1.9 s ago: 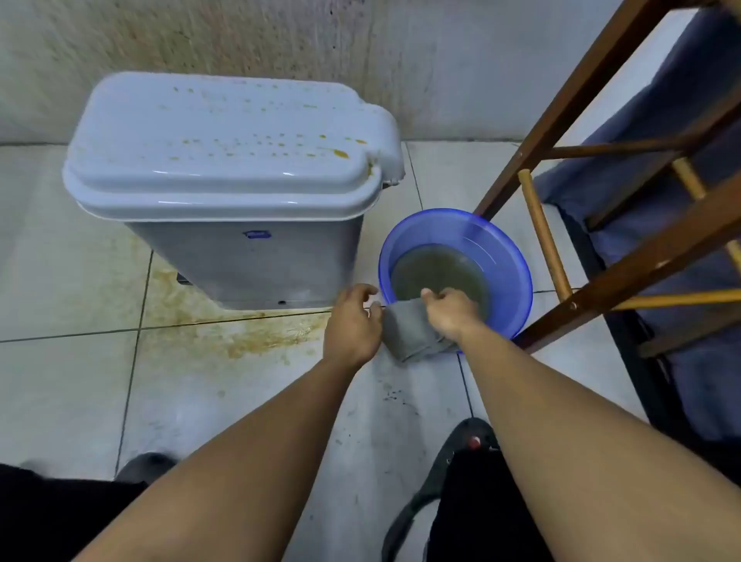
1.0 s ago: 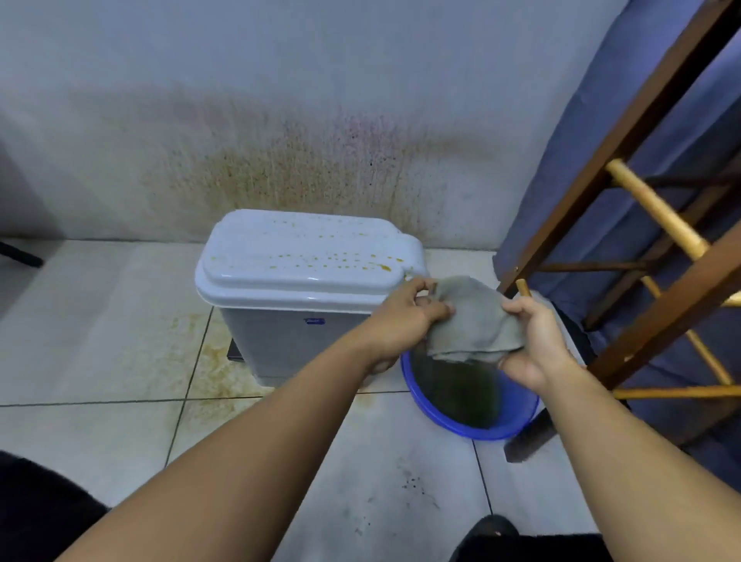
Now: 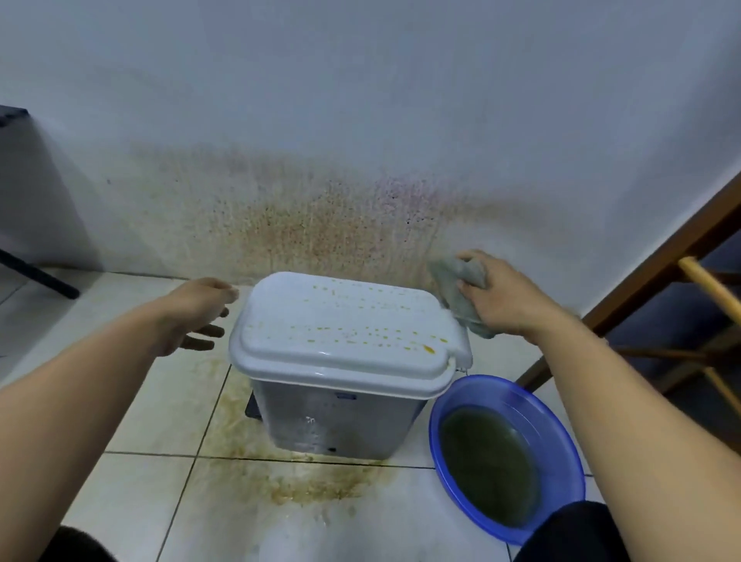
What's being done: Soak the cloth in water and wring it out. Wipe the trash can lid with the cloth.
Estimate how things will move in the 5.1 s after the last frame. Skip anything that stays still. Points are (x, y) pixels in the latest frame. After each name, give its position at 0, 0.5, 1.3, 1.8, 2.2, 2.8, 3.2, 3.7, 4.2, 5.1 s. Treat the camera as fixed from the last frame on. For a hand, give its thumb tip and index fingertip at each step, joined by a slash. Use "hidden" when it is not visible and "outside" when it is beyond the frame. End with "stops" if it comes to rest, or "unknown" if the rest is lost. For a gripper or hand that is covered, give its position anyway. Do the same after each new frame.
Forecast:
gray-green cloth: (461, 290) (437, 301) (459, 303) (402, 297) (393, 341) (453, 314) (368, 288) (338, 343) (421, 285) (293, 301)
left hand: (237, 292)/(237, 298) (247, 316)/(264, 301) (239, 325)/(258, 310) (240, 324)/(259, 309) (239, 323)/(258, 307) (240, 322)/(260, 309) (241, 324)/(260, 311) (243, 325)/(259, 307) (243, 324)/(260, 307) (242, 319)/(259, 303)
right hand: (461, 284)/(451, 277) (450, 316)/(428, 303) (476, 306)/(456, 300) (414, 303)/(386, 289) (417, 352)/(373, 345) (464, 310)/(452, 312) (381, 301)/(377, 303) (368, 349)/(325, 344) (407, 296)/(394, 279) (323, 309)/(292, 286)

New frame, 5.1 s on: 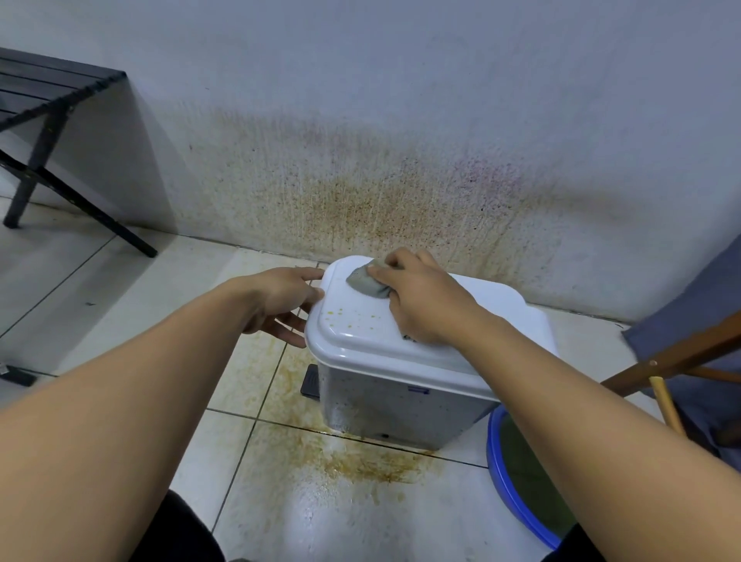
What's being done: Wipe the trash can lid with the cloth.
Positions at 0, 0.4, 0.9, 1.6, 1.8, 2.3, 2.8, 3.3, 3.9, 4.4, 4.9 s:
gray-green cloth: (370, 282) (379, 349) (399, 273) (327, 308) (327, 329) (401, 297) (353, 286) (511, 308) (385, 283) (539, 342) (556, 368)
left hand: (318, 294)/(334, 279) (318, 297)/(331, 280) (312, 306)/(327, 280) (308, 311)/(328, 282) (309, 311)/(330, 282) (312, 308)/(330, 280) stops
right hand: (401, 293)/(370, 266) (406, 345)/(363, 333) (423, 284)/(410, 277) (358, 320)/(316, 292) (361, 338)/(310, 312) (421, 291)/(385, 285) (372, 301)/(362, 276) (522, 300)/(521, 284) (402, 301)/(396, 275) (548, 369)/(548, 315) (573, 383)/(563, 357)

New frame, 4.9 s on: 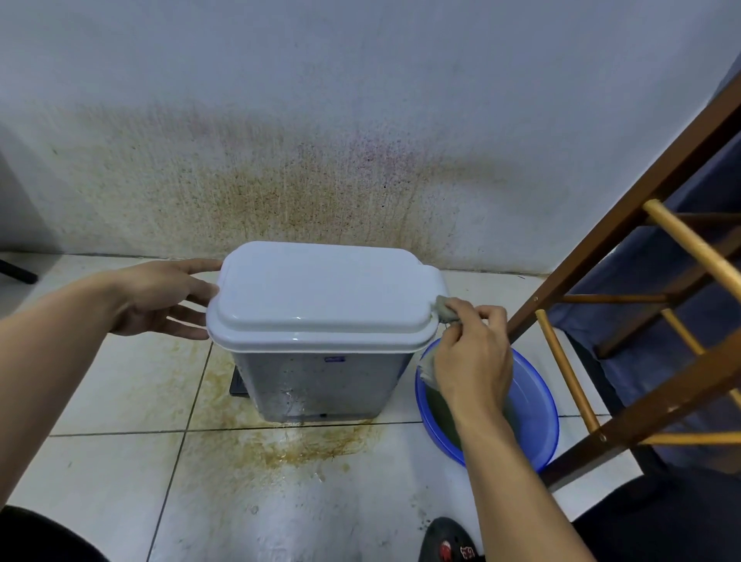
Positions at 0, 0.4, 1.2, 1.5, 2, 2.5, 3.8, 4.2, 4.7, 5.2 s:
gray-green cloth: (445, 312) (441, 321) (449, 362) (456, 345) (428, 297) (454, 315) (433, 340) (405, 345) (180, 339) (191, 329)
right hand: (458, 322)/(449, 301) (452, 318)/(441, 307) (463, 312)/(445, 301) (485, 301)/(474, 284) (443, 257)/(440, 237) (467, 285)/(463, 267) (444, 299)/(451, 288) (396, 344)/(413, 323) (228, 346)/(205, 325) (238, 335)/(221, 320)

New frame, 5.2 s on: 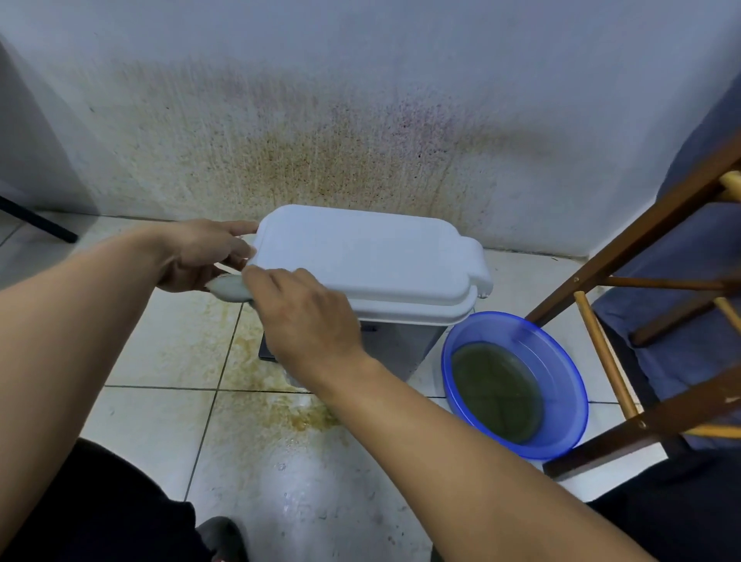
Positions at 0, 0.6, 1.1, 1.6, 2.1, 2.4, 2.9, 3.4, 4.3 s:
gray-green cloth: (232, 287) (337, 310) (452, 320) (456, 340) (410, 357) (379, 368) (323, 389) (349, 375) (464, 347)
right hand: (277, 297)/(260, 281) (368, 325)/(351, 303) (456, 311)/(452, 295) (460, 326)/(472, 312) (291, 319)/(270, 292) (286, 314)/(272, 294) (312, 312)/(301, 296) (356, 298)/(354, 292) (475, 296)/(483, 301)

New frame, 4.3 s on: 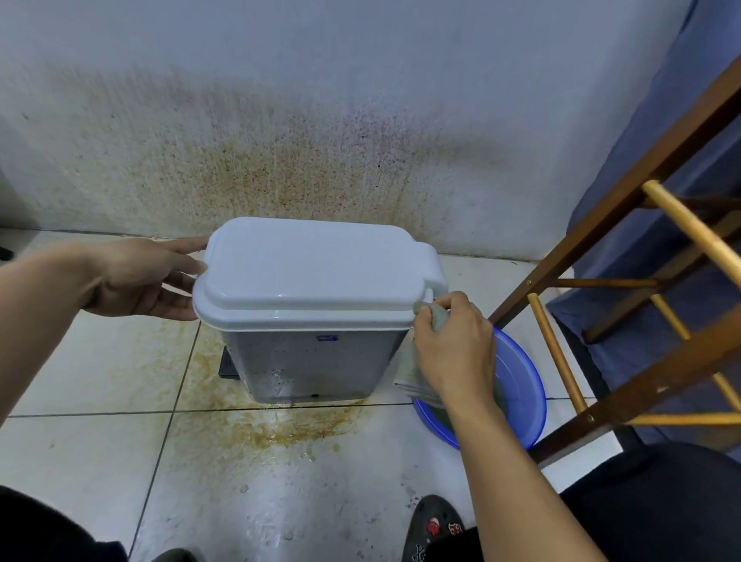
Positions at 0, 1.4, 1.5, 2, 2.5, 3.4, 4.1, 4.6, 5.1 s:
gray-green cloth: (419, 353) (454, 347) (458, 346) (426, 343) (425, 345) (260, 303) (390, 320) (377, 317) (393, 301)
left hand: (204, 272)/(223, 244) (206, 269)/(221, 244) (206, 269)/(220, 244) (206, 271)/(221, 244) (204, 273)/(206, 234) (208, 275)/(231, 247) (207, 276)/(231, 243) (190, 247)/(199, 226) (222, 231)/(228, 262)
right hand: (427, 302)/(436, 307) (444, 289)/(449, 298) (448, 286)/(454, 295) (428, 291)/(438, 294) (465, 305)/(475, 303) (241, 313)/(259, 307) (406, 303)/(417, 314) (389, 296)/(403, 304) (397, 288)/(404, 291)

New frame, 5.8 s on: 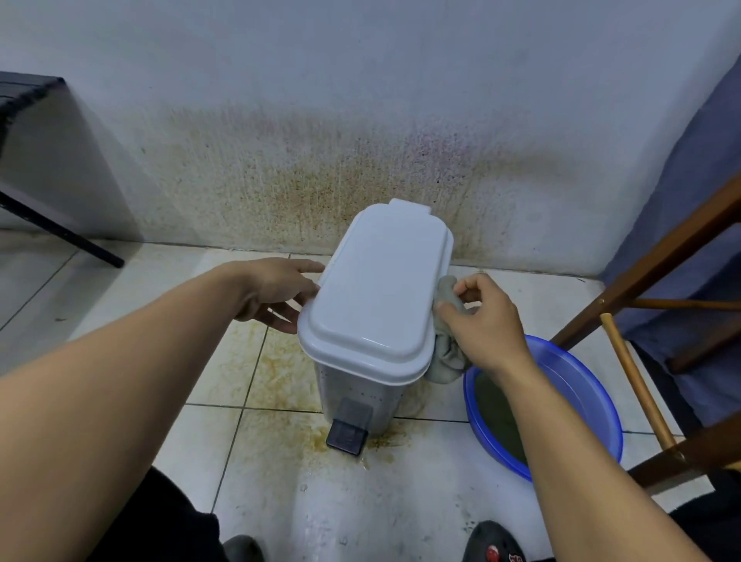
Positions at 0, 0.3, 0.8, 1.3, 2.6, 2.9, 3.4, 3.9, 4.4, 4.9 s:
gray-green cloth: (447, 334) (436, 255) (359, 297) (450, 300) (341, 383) (414, 384) (459, 344) (462, 277) (460, 302) (421, 386)
left hand: (316, 295)/(331, 273) (317, 307)/(333, 284) (325, 309)/(328, 285) (327, 307)/(322, 279) (326, 309)/(334, 287) (325, 310)/(333, 287) (325, 311)/(332, 286) (326, 307)/(336, 284) stops
right hand: (441, 303)/(452, 298) (441, 249)/(440, 216) (374, 306)/(344, 285) (457, 296)/(439, 276) (356, 415)/(343, 362) (428, 414)/(412, 368) (470, 330)/(454, 295) (473, 261)/(459, 260) (465, 294)/(447, 256) (417, 406)/(444, 356)

